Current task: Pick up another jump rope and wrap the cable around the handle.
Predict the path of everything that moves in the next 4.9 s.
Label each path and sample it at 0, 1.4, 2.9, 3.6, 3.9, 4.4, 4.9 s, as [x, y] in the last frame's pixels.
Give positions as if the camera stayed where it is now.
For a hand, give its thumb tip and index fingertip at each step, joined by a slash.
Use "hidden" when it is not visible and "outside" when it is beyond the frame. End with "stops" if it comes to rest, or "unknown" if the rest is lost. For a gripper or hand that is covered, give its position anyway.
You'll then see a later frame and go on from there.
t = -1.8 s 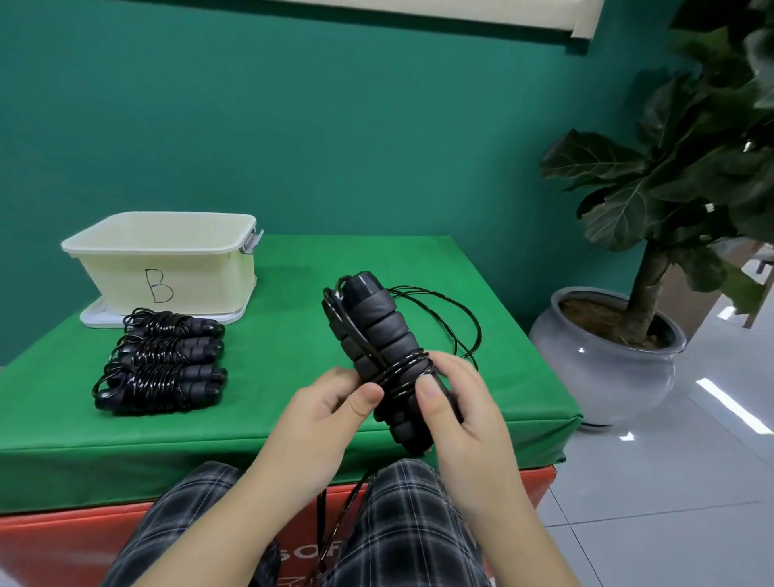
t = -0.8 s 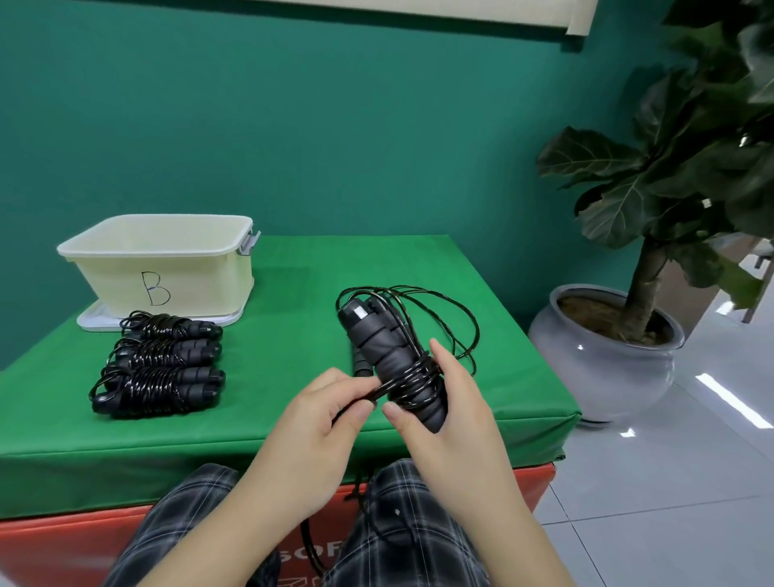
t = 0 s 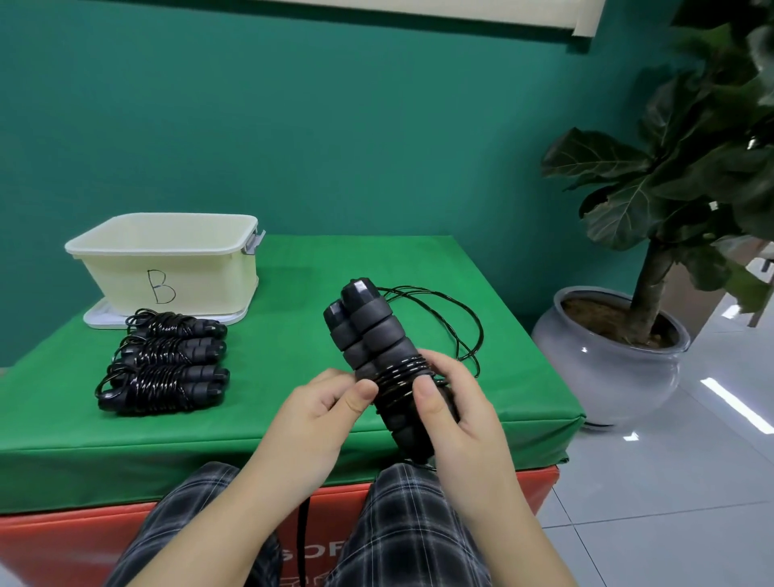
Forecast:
black jump rope with foam handles: [389, 368] [410, 356] [399, 366] [414, 359] [406, 360] [393, 375] [397, 373]
left hand: [373, 381]/[358, 429] [380, 386]/[390, 420] [393, 387]/[365, 435] [387, 393]/[409, 410] [376, 377]/[394, 417] [374, 382]/[372, 420] [373, 383]/[372, 422]
right hand: [414, 385]/[404, 353] [407, 400]/[426, 350] [377, 423]/[433, 321] [408, 391]/[423, 332] [405, 396]/[416, 340] [414, 394]/[404, 347] [418, 375]/[412, 337]

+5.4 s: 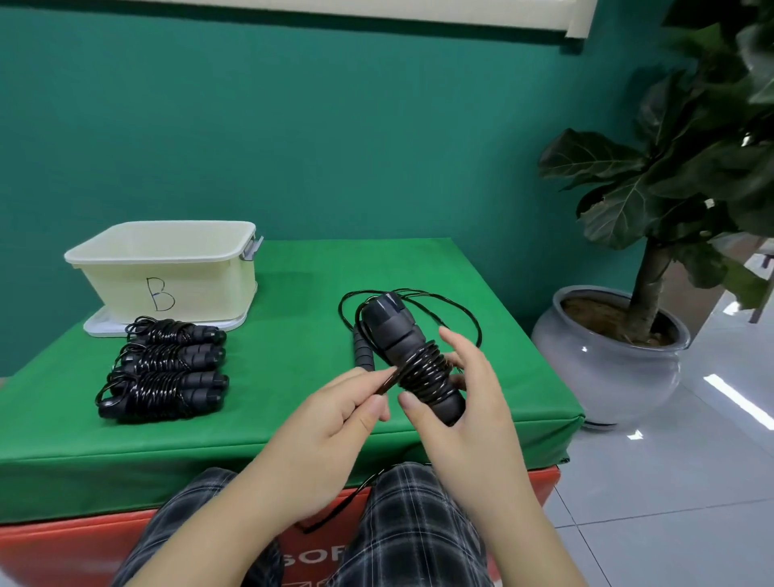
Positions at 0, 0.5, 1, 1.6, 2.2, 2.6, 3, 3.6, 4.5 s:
black jump rope with foam handles: [414, 358] [407, 369] [393, 378] [398, 368] [401, 372] [391, 386] [389, 383] [416, 365] [397, 389]
left hand: [390, 397]/[420, 385] [363, 375]/[385, 373] [372, 379]/[365, 412] [382, 396]/[388, 396] [368, 379]/[396, 386] [364, 371]/[383, 418] [363, 382]/[356, 425] [376, 393]/[390, 408] [381, 383]/[374, 423]
right hand: [399, 398]/[430, 332] [405, 386]/[420, 336] [430, 370]/[414, 336] [375, 423]/[402, 331] [399, 392]/[407, 342] [410, 380]/[399, 341] [402, 384]/[388, 341] [395, 395]/[423, 331] [424, 370]/[402, 340]

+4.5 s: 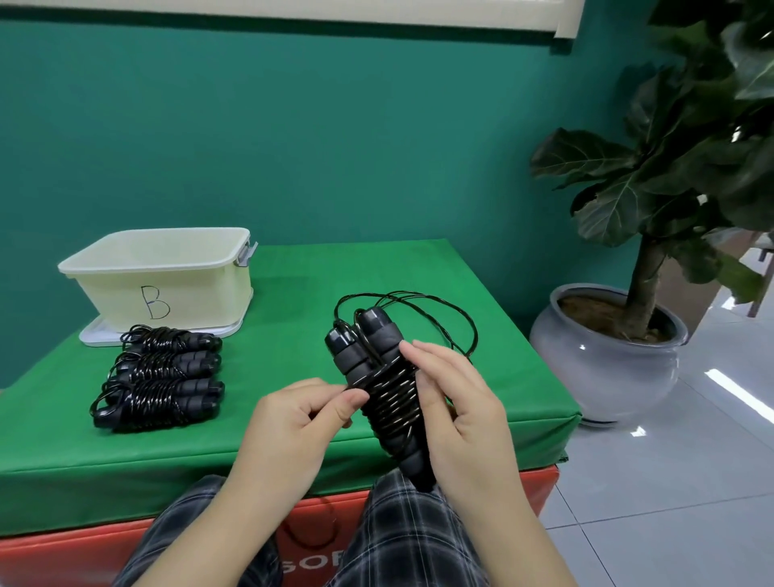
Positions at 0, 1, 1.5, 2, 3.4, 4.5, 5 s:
black jump rope with foam handles: [387, 392] [392, 387] [381, 395] [395, 370] [377, 397] [407, 371] [385, 389]
left hand: [371, 386]/[365, 426] [355, 387]/[372, 363] [348, 380]/[336, 419] [368, 389]/[362, 405] [359, 371]/[340, 406] [362, 384]/[371, 388] [355, 372]/[379, 362]
right hand: [414, 372]/[391, 343] [389, 408]/[393, 350] [405, 383]/[397, 345] [380, 407]/[405, 325] [408, 379]/[388, 348] [384, 406]/[408, 344] [384, 410]/[393, 347]

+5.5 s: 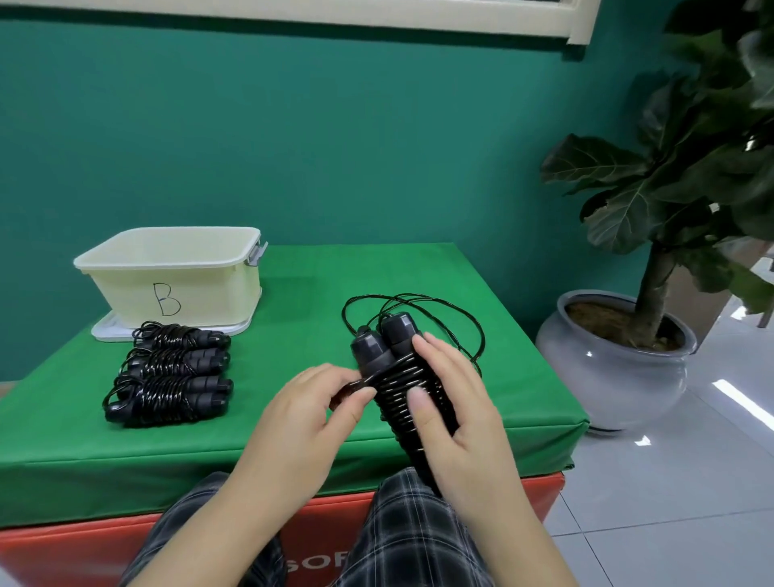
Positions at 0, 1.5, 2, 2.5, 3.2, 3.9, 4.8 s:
black jump rope with foam handles: [406, 390] [301, 420] [307, 428] [310, 432] [312, 430] [314, 427] [328, 399]
left hand: [372, 392]/[373, 395] [291, 370]/[276, 337] [318, 394]/[303, 382] [324, 400]/[318, 382] [317, 393]/[319, 384] [311, 397]/[317, 382] [302, 376]/[296, 393]
right hand: [410, 389]/[401, 336] [303, 407]/[301, 373] [320, 399]/[322, 372] [328, 392]/[334, 378] [325, 401]/[319, 388] [326, 406]/[309, 390] [304, 420]/[337, 362]

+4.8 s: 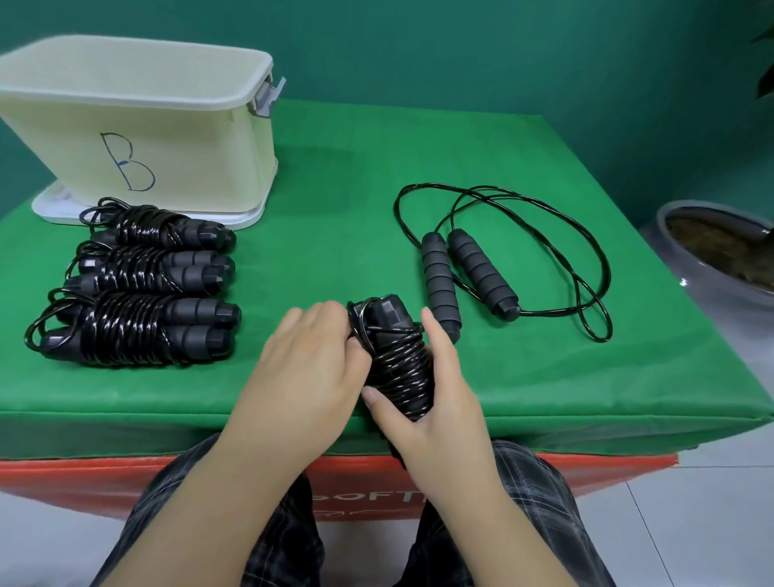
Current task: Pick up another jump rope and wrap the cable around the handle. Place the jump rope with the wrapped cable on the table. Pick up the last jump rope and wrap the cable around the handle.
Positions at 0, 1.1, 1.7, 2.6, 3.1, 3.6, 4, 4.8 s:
black jump rope with foam handles: [394, 363] [300, 276] [158, 265] [144, 261] stops
black jump rope with foam handles: [476, 271] [476, 271] [476, 271] [463, 265] [466, 271] [455, 269] [437, 266] [463, 276]
left hand: [354, 324]/[343, 351] [238, 275]/[257, 298] [82, 261]/[101, 265] [325, 319]/[313, 282] [337, 335]/[333, 298] [339, 343]/[342, 305] [348, 324]/[348, 297] [449, 283]/[453, 233]
right hand: [356, 396]/[417, 306] [309, 312]/[351, 249] [319, 330]/[338, 280] [436, 284]/[446, 253] [473, 268]/[486, 228] [409, 298]/[461, 272] [408, 323]/[447, 248] [394, 321]/[456, 272]

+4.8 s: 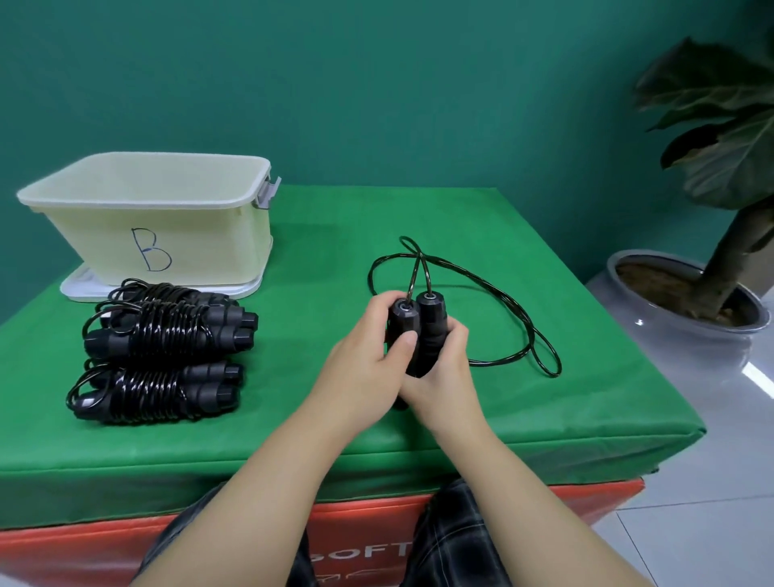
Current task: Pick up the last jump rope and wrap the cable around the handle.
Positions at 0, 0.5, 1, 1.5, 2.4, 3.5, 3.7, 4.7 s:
black jump rope with foam handles: [426, 327] [451, 348] [543, 440] [606, 499] [639, 482] [685, 508] [732, 518] outside
left hand: [414, 332]/[414, 294] [462, 365]/[460, 321] [536, 405]/[512, 353] [473, 428]/[424, 450] [456, 434]/[459, 451] [540, 539]/[605, 504] outside/[534, 516] [444, 368]/[466, 438]
right hand: [375, 366]/[422, 323] [405, 392]/[442, 339] [477, 477]/[526, 396] [599, 512]/[586, 445] [583, 508]/[607, 462] [542, 478]/[555, 487] [554, 481]/[561, 486] [561, 554]/[550, 497]

